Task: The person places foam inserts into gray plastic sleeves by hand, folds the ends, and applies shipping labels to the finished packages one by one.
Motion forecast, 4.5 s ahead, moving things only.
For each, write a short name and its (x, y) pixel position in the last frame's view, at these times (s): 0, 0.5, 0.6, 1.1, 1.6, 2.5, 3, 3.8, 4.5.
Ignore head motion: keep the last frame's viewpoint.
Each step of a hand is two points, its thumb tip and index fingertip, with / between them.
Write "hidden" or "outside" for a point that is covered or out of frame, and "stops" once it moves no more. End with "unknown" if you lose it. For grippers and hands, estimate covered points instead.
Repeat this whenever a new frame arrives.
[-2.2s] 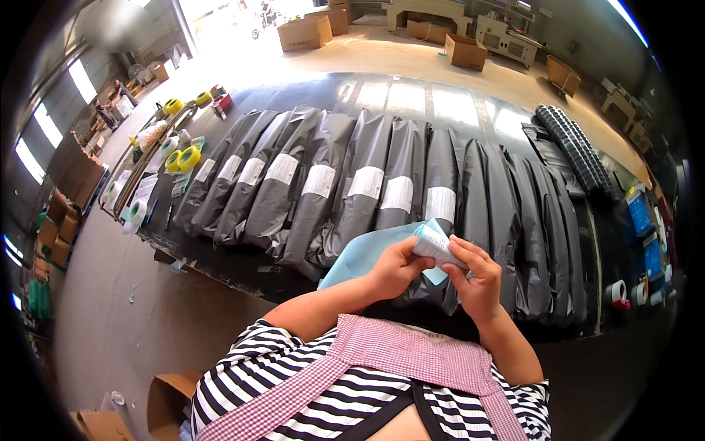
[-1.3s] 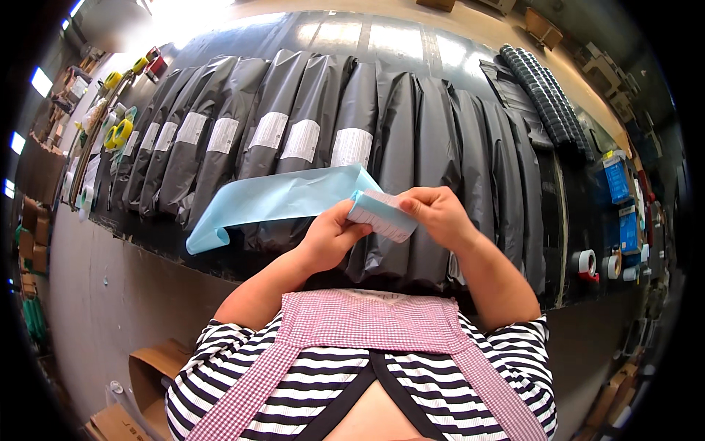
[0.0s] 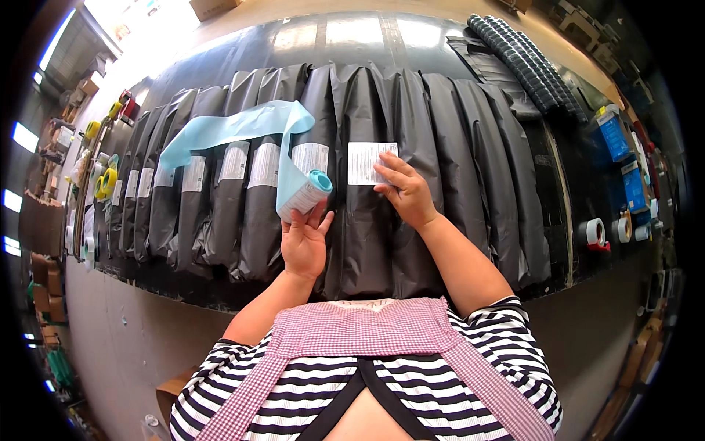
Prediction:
roll of white shipping labels: (306, 195) (305, 197) (307, 197) (328, 198) (379, 224) (317, 196) (204, 197) (402, 230) (430, 235)
light blue backing paper strip: (248, 123) (266, 78) (279, 87) (300, 90) (370, 88) (386, 105) (343, 112) (401, 121) (398, 128)
left hand: (290, 212)/(297, 194) (288, 215)/(295, 197) (289, 216)/(296, 197) (307, 202)/(319, 193) (366, 236)/(372, 222) (305, 213)/(310, 205) (210, 222)/(206, 205) (380, 224)/(389, 214) (419, 240)/(420, 234)
right hand: (378, 185)/(377, 164) (373, 211)/(371, 193) (376, 202)/(373, 189) (371, 271)/(357, 252) (385, 250)/(391, 220) (434, 177)/(426, 165) (422, 203)/(415, 188) (418, 253)/(407, 246) (439, 258)/(448, 235)

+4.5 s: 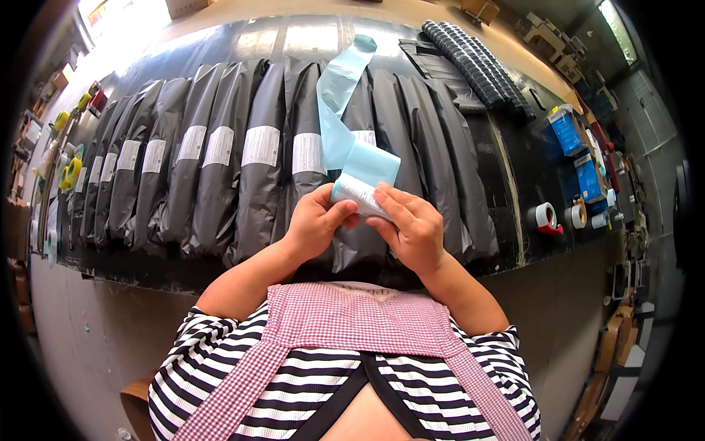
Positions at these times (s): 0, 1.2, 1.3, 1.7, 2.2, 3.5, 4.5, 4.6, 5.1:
roll of white shipping labels: (363, 196) (299, 181) (297, 180) (318, 166) (407, 177) (371, 202) (374, 196) (376, 199) (436, 178)
light blue backing paper strip: (334, 101) (342, 87) (341, 88) (350, 85) (355, 100) (349, 107) (362, 99) (361, 99) (391, 109)
white shipping label: hidden hidden hidden hidden hidden (474, 109) (436, 158) stops
left hand: (353, 203)/(356, 199) (280, 190)/(283, 191) (278, 190)/(282, 190) (298, 173)/(304, 174) (390, 176)/(398, 173) (362, 196)/(359, 194) (364, 189)/(363, 191) (368, 185)/(368, 185) (421, 184)/(422, 180)
right hand: (373, 218)/(379, 193) (403, 184)/(398, 171) (399, 183)/(394, 171) (384, 201)/(378, 175) (418, 196)/(414, 181) (481, 137)/(471, 128) (424, 197)/(417, 176) (435, 219)/(425, 199) (445, 196)/(449, 178)

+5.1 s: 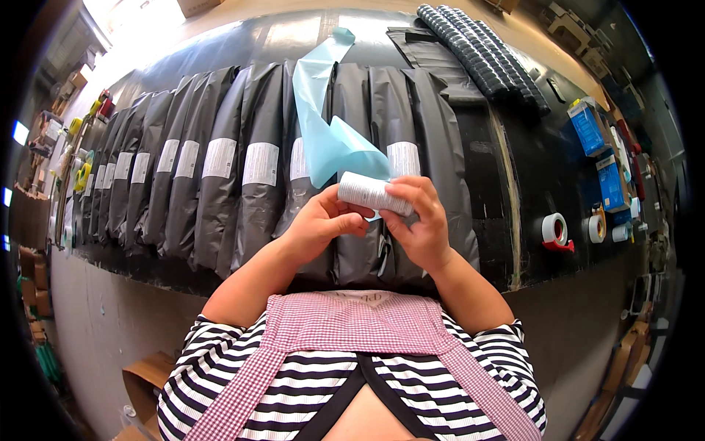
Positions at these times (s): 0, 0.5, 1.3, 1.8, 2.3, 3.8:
roll of white shipping labels: (374, 193) (379, 194) (352, 214) (358, 209) (380, 227) (450, 178)
light blue backing paper strip: (314, 116) (319, 117) (322, 128) (332, 121) (365, 139) (532, 198)
left hand: (352, 201)/(363, 194) (371, 208)/(374, 200) (338, 218)/(339, 216) (343, 212)/(344, 211) (366, 215)/(366, 209) (430, 171)/(427, 170)
right hand: (386, 215)/(384, 195) (396, 211)/(399, 191) (450, 184)/(447, 172) (421, 175)/(418, 153) (427, 228)/(417, 203) (517, 358)/(517, 354)

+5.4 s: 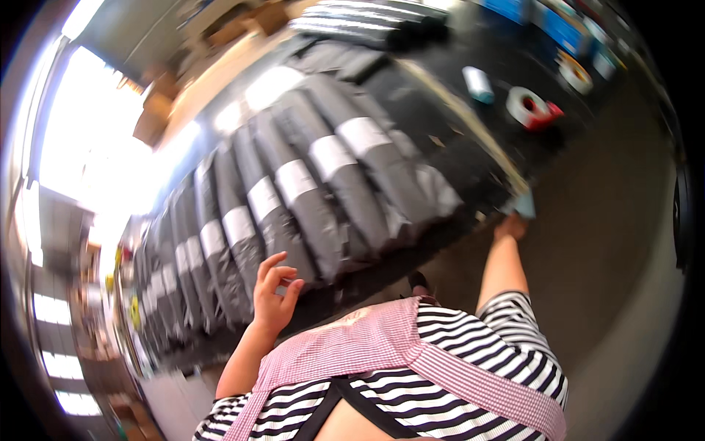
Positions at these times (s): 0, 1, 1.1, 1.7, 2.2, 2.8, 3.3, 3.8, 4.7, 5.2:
strip of barcode stickers: hidden hidden hidden (148, 362) (148, 362) (154, 360) (142, 372) (137, 364) (131, 357) (130, 357)
clear tape roll with green core: hidden (147, 358) (147, 358) (147, 358) (147, 358) (148, 357) (146, 352) (133, 358) stops
left hand: (299, 280)/(294, 273) (240, 387)/(240, 386) (231, 397)/(231, 397) (198, 413)/(198, 412) (170, 394)/(169, 392) (155, 364)/(154, 362) (139, 373)/(139, 372) (131, 359)/(133, 357) (125, 359)/(129, 352) (126, 358)/(127, 357)
right hand: (504, 226)/(513, 212) (297, 334)/(299, 333) (284, 351)/(287, 351) (176, 368)/(174, 365) (156, 370)/(153, 368) (154, 358)/(151, 358) (151, 354)/(149, 354) (139, 363)/(140, 362) (134, 359)/(134, 357) (134, 361)/(134, 358)

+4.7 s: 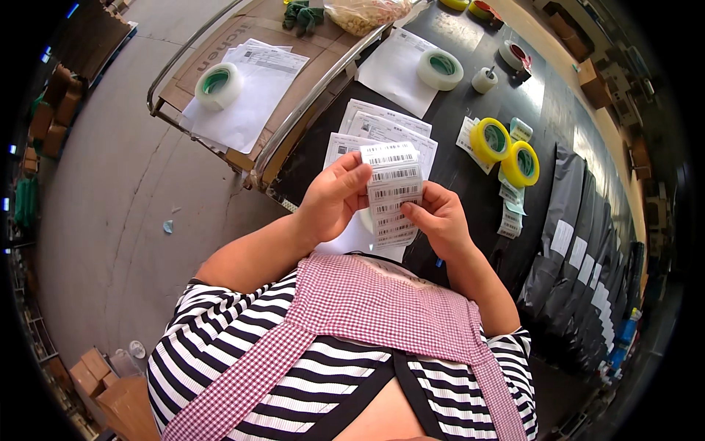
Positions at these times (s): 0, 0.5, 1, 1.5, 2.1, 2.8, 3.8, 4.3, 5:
strip of barcode stickers: (393, 193) (394, 189) (395, 195) (366, 188) (341, 201) (347, 201) (376, 229) (368, 231) (365, 201)
blue pen: (439, 261) (444, 251) (448, 242) (449, 238) (460, 203) (433, 180) (439, 220) (421, 192) (425, 222)
left hand: (363, 161)/(384, 155) (384, 177)/(386, 177) (387, 180)/(391, 179) (352, 166)/(355, 166) (326, 176)/(326, 178) (334, 183)/(336, 183) (366, 227)/(370, 217) (357, 225)/(353, 217) (356, 194)/(361, 194)
right hand: (402, 211)/(394, 196) (397, 219)/(391, 202) (457, 240)/(450, 229) (458, 237)/(457, 233) (452, 197)/(447, 188) (417, 174)/(419, 171) (434, 212)/(436, 201) (420, 188)/(413, 176) (426, 222)/(423, 205)

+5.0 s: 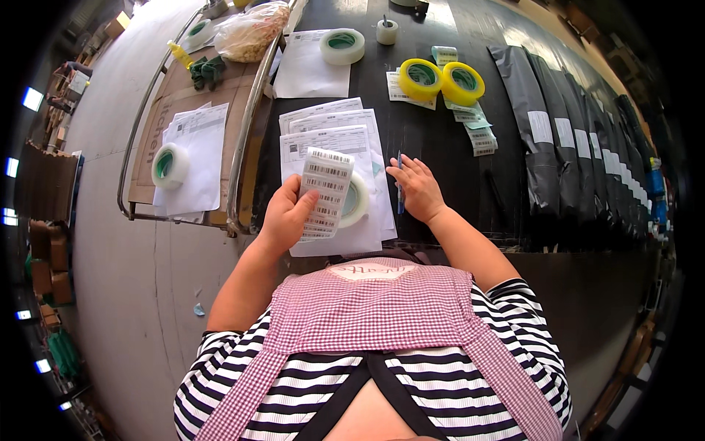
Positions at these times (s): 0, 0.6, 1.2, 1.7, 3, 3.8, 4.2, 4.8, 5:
strip of barcode stickers: (325, 193) (332, 222) (338, 248) (417, 203) (582, 283) (592, 235) (583, 211) (558, 187) (544, 170)
blue pen: (399, 183) (383, 159) (402, 163) hidden (381, 187) stops
small barcode sticker: hidden hidden hidden hidden hidden hidden hidden (561, 172) (556, 111)
left hand: (315, 192)/(320, 189) (324, 215)/(327, 210) (326, 239)/(328, 233) (410, 198)/(409, 193) (585, 280)/(586, 277) (594, 233)/(599, 228) (585, 206)/(588, 201) (561, 176)/(549, 179) (552, 160)/(542, 162)
right hand: (402, 183)/(390, 170) (369, 161)/(368, 157) (395, 154)/(392, 149) (448, 207)/(452, 195) (588, 282)/(593, 272) (597, 239)/(598, 236) (586, 212)/(587, 211) (562, 173)/(562, 173) (558, 112)/(554, 111)

